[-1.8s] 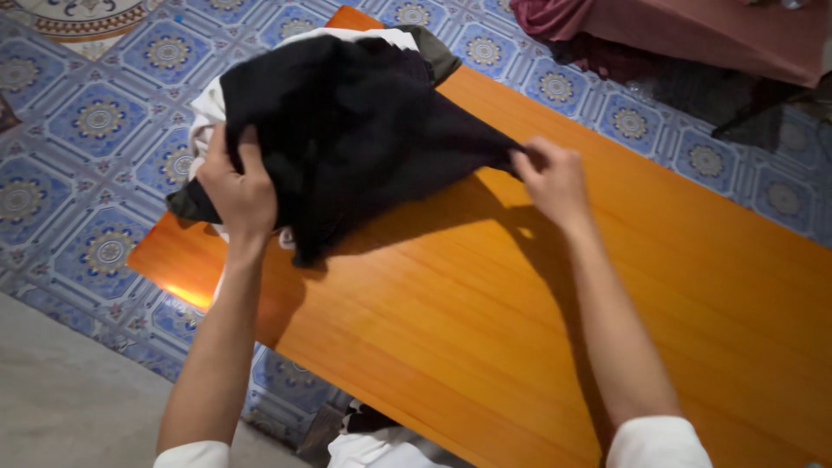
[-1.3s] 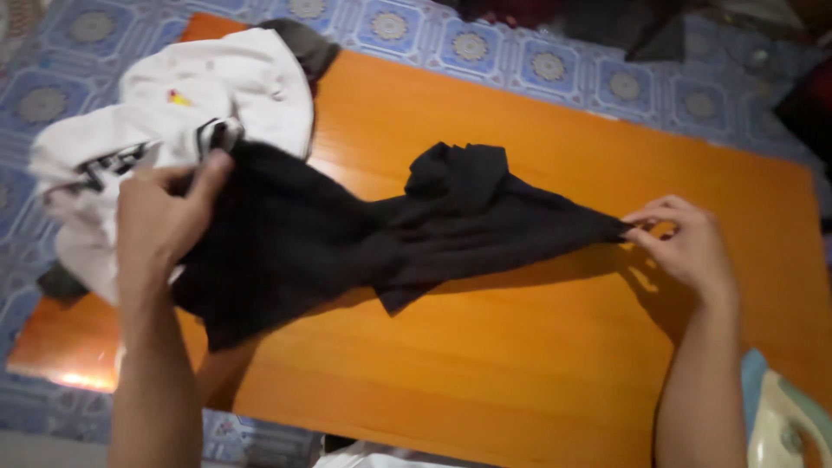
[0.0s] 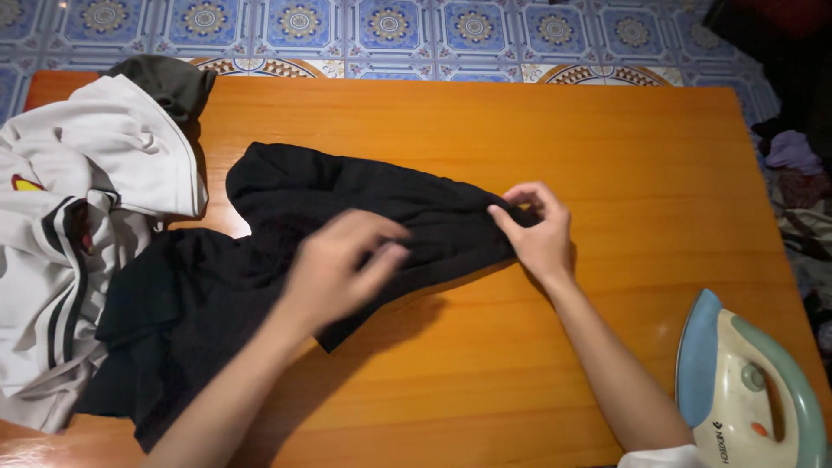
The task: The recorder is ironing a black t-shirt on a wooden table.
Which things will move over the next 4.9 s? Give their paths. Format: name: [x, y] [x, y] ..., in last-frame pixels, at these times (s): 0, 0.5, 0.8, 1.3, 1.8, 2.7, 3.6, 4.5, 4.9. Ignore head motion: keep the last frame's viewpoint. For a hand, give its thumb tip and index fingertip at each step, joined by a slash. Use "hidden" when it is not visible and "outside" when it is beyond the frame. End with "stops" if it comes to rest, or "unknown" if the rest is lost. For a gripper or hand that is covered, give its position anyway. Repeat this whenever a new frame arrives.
black t-shirt: [296, 247] [315, 250] [309, 252] [301, 241] [299, 239] [308, 247] [356, 263] [391, 265] [396, 255]
left hand: [396, 252]/[401, 239] [457, 294]/[472, 277] [402, 334]/[400, 315] [344, 281]/[347, 284] [189, 189]/[173, 202] [407, 278]/[417, 206] [327, 167]/[296, 83] [372, 217]/[373, 188] [374, 202]/[371, 188]
right hand: [493, 211]/[505, 200] [503, 209]/[477, 189] [500, 206]/[485, 187] [478, 247]/[467, 231] [540, 250]/[481, 224] [495, 268]/[496, 258] [480, 299]/[471, 259] [566, 230]/[562, 230] [583, 256]/[568, 234]

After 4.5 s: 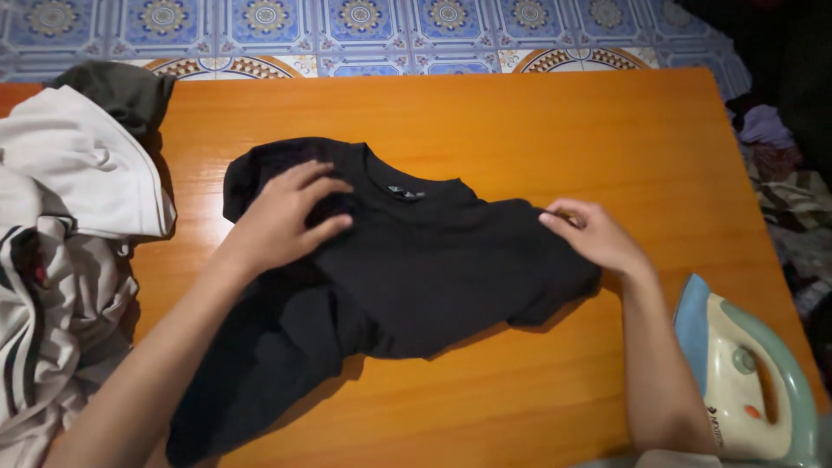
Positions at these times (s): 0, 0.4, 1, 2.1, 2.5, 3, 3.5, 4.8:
black t-shirt: [370, 273] [376, 262] [371, 248] [367, 255] [376, 246] [385, 249] [374, 236] [377, 212]
left hand: [346, 224]/[345, 192] [349, 205]/[344, 190] [347, 193]/[320, 172] [426, 200]/[427, 159] [424, 200]/[424, 159] [448, 217]/[455, 173] [372, 148]/[378, 138] [271, 238]/[261, 232]
right hand: [548, 220]/[544, 220] [566, 245]/[549, 223] [546, 233]/[549, 192] [587, 224]/[585, 221] [612, 199]/[620, 182] [536, 215]/[543, 175] [556, 200]/[569, 160] [459, 260]/[451, 249]

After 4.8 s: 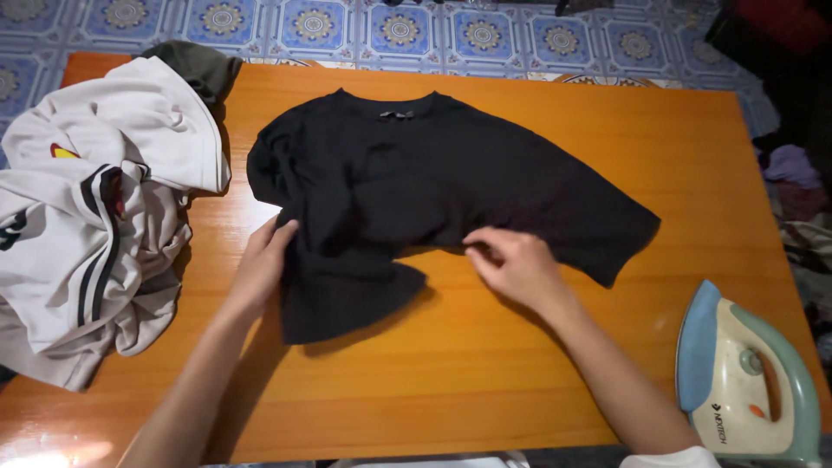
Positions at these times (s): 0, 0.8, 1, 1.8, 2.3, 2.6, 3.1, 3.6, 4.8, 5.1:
black t-shirt: [403, 202] [418, 194] [410, 205] [405, 236] [426, 256] [427, 256] [423, 264] [428, 260] [442, 266] [427, 272]
left hand: [304, 213]/[295, 209] [330, 295]/[329, 288] [309, 261]/[303, 257] [252, 254]/[265, 261] [308, 292]/[316, 287] [375, 233]/[369, 193] [356, 190]/[352, 139] [381, 227]/[380, 172] [305, 173]/[297, 171] [332, 164]/[333, 156]
right hand: [474, 256]/[468, 244] [540, 203]/[525, 205] [531, 206]/[527, 188] [516, 314]/[475, 307] [606, 343]/[581, 314] [573, 222]/[574, 194] [631, 187]/[640, 157] [620, 186]/[627, 155] [576, 190]/[579, 154] [409, 184]/[395, 125]

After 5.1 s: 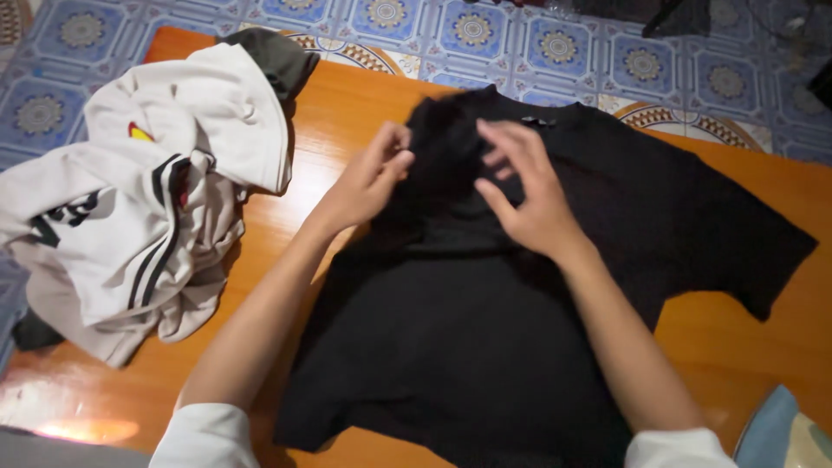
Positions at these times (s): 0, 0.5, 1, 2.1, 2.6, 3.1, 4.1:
black t-shirt: [487, 279] [470, 279] [482, 270] [476, 250] [488, 241] [491, 233] [507, 257]
left hand: [406, 159]/[409, 151] [349, 154]/[326, 142] [414, 169]/[413, 146] [422, 154]/[423, 122] [428, 333]/[443, 300] [387, 366]/[396, 352] [250, 405]/[282, 384]
right hand: [484, 188]/[482, 127] [439, 109]/[443, 105] [577, 153]/[571, 144] [583, 149]/[586, 136] [527, 279]/[528, 271] [516, 402]/[525, 382] outside/[713, 431]

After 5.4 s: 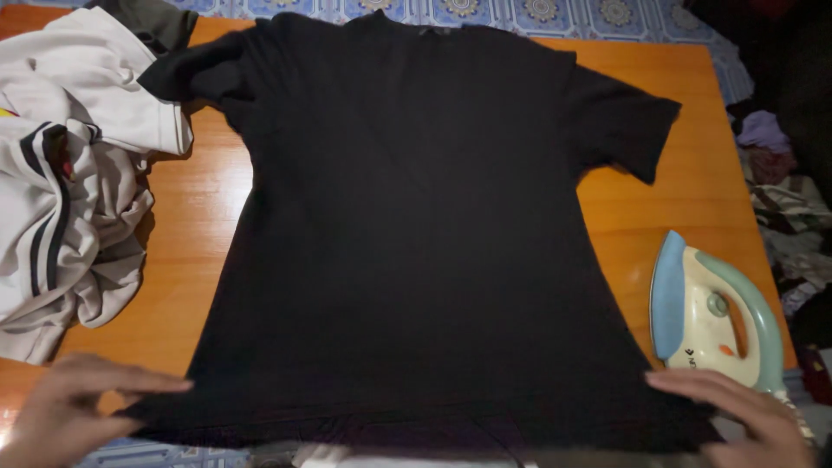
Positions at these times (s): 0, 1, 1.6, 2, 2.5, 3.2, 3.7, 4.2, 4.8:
left hand: [142, 428]/[178, 385] [271, 215]/[244, 187] [306, 159]/[294, 122] [307, 103]/[294, 64] [295, 43]/[280, 30] [320, 106]/[307, 66] [363, 209]/[366, 161] [331, 278]/[335, 218] [349, 187]/[349, 152]
right hand: [706, 455]/[656, 391] [572, 200]/[585, 201] [573, 171]/[586, 145] [561, 126]/[566, 93] [561, 61]/[569, 53] [544, 89]/[542, 65] [534, 145]/[525, 120] [500, 173]/[489, 146] [448, 194]/[439, 152]

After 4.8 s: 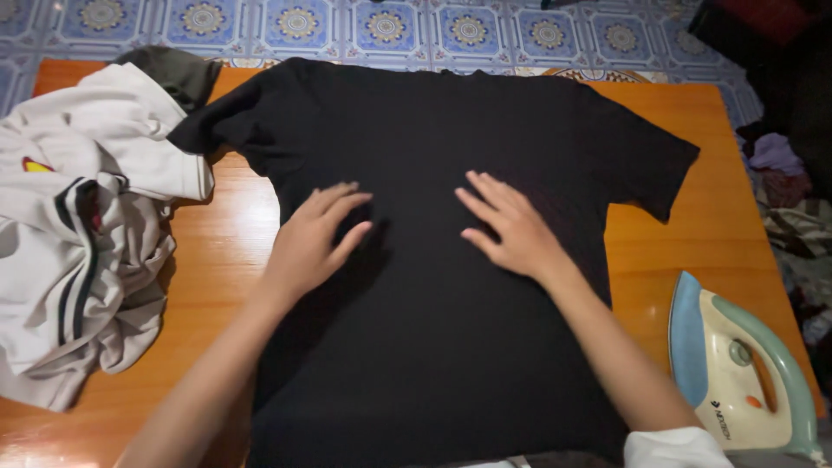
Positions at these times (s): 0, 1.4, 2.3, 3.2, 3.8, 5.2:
black t-shirt: [435, 241] [443, 250] [448, 253] [441, 261] [448, 274] [448, 274]
left hand: [369, 231]/[369, 196] [283, 197]/[248, 181] [285, 354]/[288, 278] outside/[270, 437] [377, 365]/[376, 312] [535, 214]/[548, 188]
right hand: [466, 233]/[457, 194] [609, 199]/[644, 205] [619, 316]/[646, 265] [624, 434]/[664, 352] [517, 405]/[516, 335] [666, 214]/[680, 190]

